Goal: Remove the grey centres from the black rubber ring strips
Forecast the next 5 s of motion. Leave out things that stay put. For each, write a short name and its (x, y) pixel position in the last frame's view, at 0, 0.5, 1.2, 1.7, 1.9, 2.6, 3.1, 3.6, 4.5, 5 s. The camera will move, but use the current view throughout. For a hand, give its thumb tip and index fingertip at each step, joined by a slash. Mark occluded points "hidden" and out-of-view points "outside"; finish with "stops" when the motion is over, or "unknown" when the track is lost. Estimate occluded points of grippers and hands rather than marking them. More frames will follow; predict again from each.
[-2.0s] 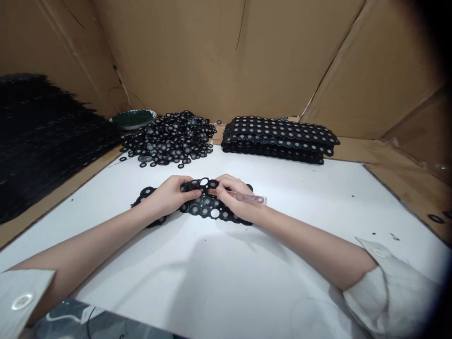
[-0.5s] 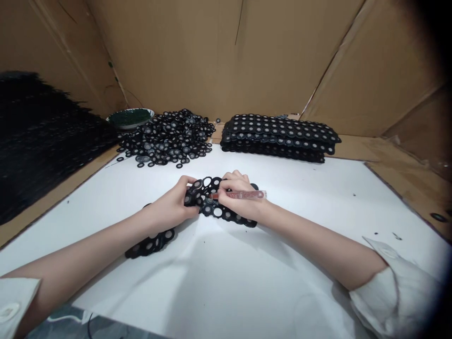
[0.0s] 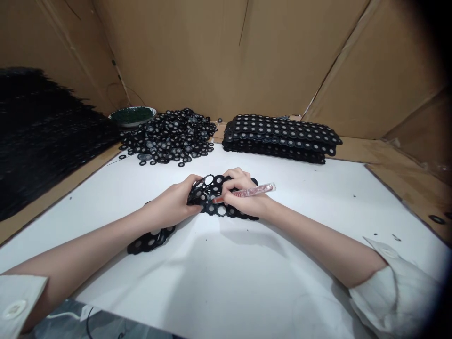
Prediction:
black rubber ring strip: (192, 198) (191, 199) (193, 197) (186, 197) (184, 196) (189, 204) (189, 207) (188, 207) (186, 209) (184, 210)
pink craft knife: (244, 193) (242, 196) (235, 198) (244, 187) (248, 183) (238, 195) (244, 189) (248, 186) stops
left hand: (202, 205)/(207, 181) (203, 205)/(204, 181) (207, 202)/(199, 192) (202, 200)/(200, 187) (198, 194)/(192, 177) (212, 182)/(210, 188) (213, 188)/(213, 189) (209, 187)/(208, 184) (209, 200)/(212, 178) (206, 201)/(204, 202)
right hand: (223, 194)/(228, 204) (221, 197)/(223, 207) (219, 196)/(226, 205) (226, 185)/(228, 197) (230, 175)/(224, 183) (222, 185)/(224, 191) (224, 182)/(228, 191) (229, 183)/(233, 195) (228, 183)/(232, 194) (227, 190)/(230, 200)

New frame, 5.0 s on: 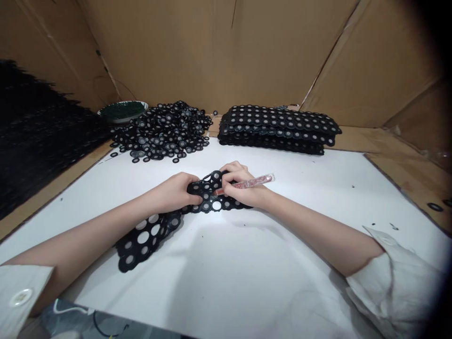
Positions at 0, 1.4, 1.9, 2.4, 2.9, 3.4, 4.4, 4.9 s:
black rubber ring strip: (179, 208) (180, 204) (185, 210) (175, 197) (178, 193) (181, 196) (176, 200) (175, 199)
pink craft knife: (244, 185) (244, 182) (234, 195) (251, 175) (248, 175) (248, 176) (247, 180) (242, 190)
left hand: (202, 199)/(200, 199) (205, 197)/(204, 179) (206, 199)/(205, 188) (198, 191)/(195, 178) (175, 179)/(167, 180) (207, 176)/(210, 173) (206, 190)/(206, 182) (207, 190)/(206, 173)
right hand: (223, 186)/(227, 197) (220, 186)/(222, 198) (214, 190)/(219, 198) (226, 170)/(219, 178) (226, 167)/(220, 177) (227, 168)/(219, 177) (223, 177)/(224, 189) (218, 184)/(222, 195)

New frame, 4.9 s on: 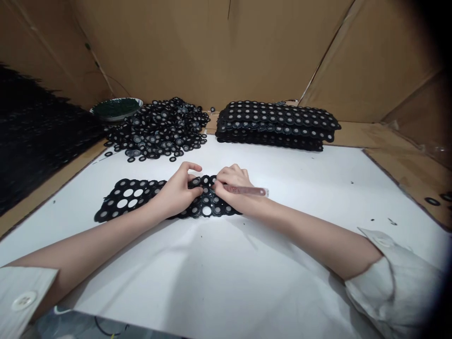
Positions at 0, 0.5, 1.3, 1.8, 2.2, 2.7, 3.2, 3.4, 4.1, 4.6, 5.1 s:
black rubber ring strip: (172, 200) (174, 201) (172, 196) (174, 201) (173, 201) (173, 202) (174, 203) (173, 204) (177, 209) (174, 210) (172, 212)
pink craft knife: (240, 189) (242, 182) (249, 171) (250, 173) (245, 175) (247, 174) (247, 179) (245, 188) (244, 180) (248, 173) (247, 183)
left hand: (204, 190)/(203, 172) (205, 187)/(206, 168) (203, 181)/(198, 160) (208, 189)/(203, 163) (203, 186)/(201, 164) (203, 186)/(202, 165) (204, 184)/(204, 166) (207, 189)/(199, 169) (206, 177)/(207, 176) (208, 184)/(207, 177) (206, 184)/(205, 185)
right hand: (215, 184)/(220, 195) (217, 175)/(218, 186) (222, 167)/(221, 182) (226, 166)/(223, 181) (221, 176)/(229, 187) (221, 176)/(225, 166) (222, 177)/(225, 153) (219, 181)/(222, 154) (219, 177)/(222, 153) (221, 170)/(225, 154) (219, 175)/(221, 155)

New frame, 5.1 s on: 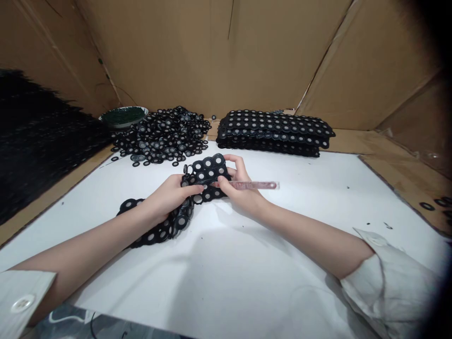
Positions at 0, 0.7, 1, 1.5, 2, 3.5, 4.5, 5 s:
black rubber ring strip: (175, 212) (175, 211) (173, 211) (173, 215) (174, 212) (175, 217) (176, 220) (175, 221)
pink craft knife: (246, 186) (246, 176) (244, 179) (237, 198) (246, 174) (252, 181) (245, 186) (249, 182)
left hand: (207, 186)/(207, 188) (208, 194)/(210, 183) (207, 193)/(206, 176) (205, 196)/(207, 185) (202, 174)/(206, 183) (207, 182)/(209, 178) (210, 189)/(209, 190) (208, 186)/(205, 188)
right hand: (220, 177)/(222, 159) (218, 173)/(222, 161) (217, 178)/(219, 163) (216, 189)/(210, 160) (221, 174)/(234, 181) (226, 167)/(228, 177) (219, 176)/(222, 183) (223, 171)/(227, 181)

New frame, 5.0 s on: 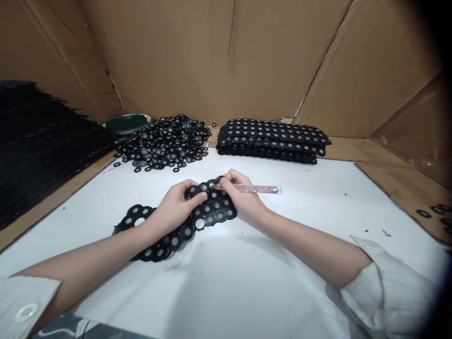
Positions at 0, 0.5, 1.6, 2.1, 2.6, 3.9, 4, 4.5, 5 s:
pink craft knife: (248, 188) (251, 187) (246, 186) (244, 205) (246, 183) (247, 181) (246, 183) (245, 189) (240, 212)
left hand: (208, 192)/(205, 195) (205, 188)/(200, 192) (207, 193)/(202, 190) (208, 196)/(207, 197) (203, 198)/(199, 191) (213, 203)/(218, 190) (211, 203)/(216, 191) (207, 202)/(211, 193) (208, 199)/(206, 195)
right hand: (223, 178)/(227, 187) (227, 174)/(231, 185) (221, 179)/(227, 187) (214, 192)/(222, 197) (219, 182)/(227, 187) (216, 183)/(226, 186) (216, 184)/(226, 188) (214, 188)/(222, 194) (213, 196)/(220, 202)

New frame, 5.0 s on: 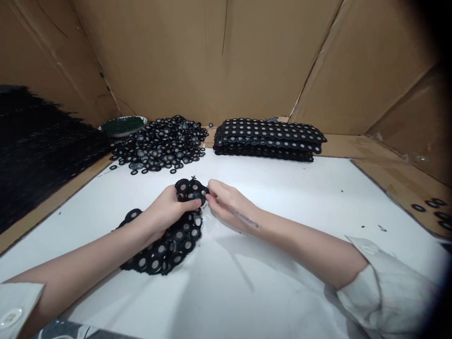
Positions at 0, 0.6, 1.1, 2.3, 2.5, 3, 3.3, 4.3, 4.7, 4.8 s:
pink craft knife: (236, 213) (247, 179) (244, 182) (243, 183) (246, 182) (245, 189) (242, 198) (246, 187) (245, 191) (244, 192)
left hand: (204, 201)/(203, 197) (203, 191)/(205, 189) (203, 201)/(211, 191) (204, 191)/(205, 192) (203, 188)/(202, 191) (201, 186)/(201, 194) (203, 190)/(204, 194) (201, 192)/(197, 188) (200, 193)/(200, 194) (201, 192)/(201, 194)
right hand: (209, 198)/(217, 203) (220, 179)/(227, 184) (218, 181)/(224, 186) (216, 178)/(224, 185) (217, 177)/(225, 185) (217, 180)/(220, 189) (214, 185)/(217, 194) (219, 179)/(223, 190) (216, 180)/(217, 191) (216, 181)/(216, 191)

